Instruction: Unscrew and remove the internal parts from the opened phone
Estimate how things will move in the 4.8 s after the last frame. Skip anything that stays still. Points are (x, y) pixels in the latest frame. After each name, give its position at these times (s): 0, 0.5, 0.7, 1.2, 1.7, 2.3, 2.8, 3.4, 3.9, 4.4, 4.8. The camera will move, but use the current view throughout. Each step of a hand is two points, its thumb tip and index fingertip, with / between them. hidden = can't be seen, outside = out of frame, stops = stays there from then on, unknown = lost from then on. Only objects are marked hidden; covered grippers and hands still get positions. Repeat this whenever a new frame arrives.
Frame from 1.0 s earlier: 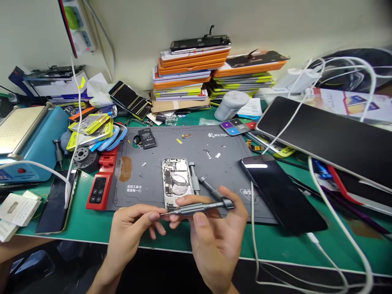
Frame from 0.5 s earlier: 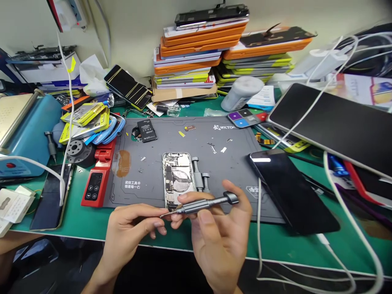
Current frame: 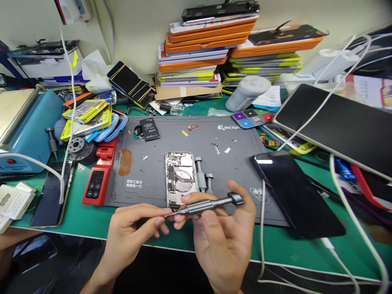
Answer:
gray precision screwdriver: (208, 205) (205, 208) (203, 208) (211, 206) (202, 202) (199, 206) (196, 205) (189, 206) (189, 203) (224, 175) (217, 176)
left hand: (165, 217)/(172, 213) (165, 215)/(170, 213) (169, 221)/(170, 211) (156, 209)/(161, 213) (159, 211)/(163, 216) (158, 211)/(163, 216) (152, 209)/(157, 211) (141, 188)/(146, 187) (128, 195)/(137, 203) (146, 202)/(144, 215) (150, 203)/(149, 217)
right hand: (208, 208)/(229, 185) (202, 213)/(225, 192) (205, 213)/(225, 186) (195, 210)/(222, 200) (188, 208)/(200, 193) (197, 209)/(204, 204) (197, 208)/(205, 202) (197, 209)/(193, 203) (187, 209)/(190, 203) (223, 174)/(218, 167) (194, 198)/(212, 194)

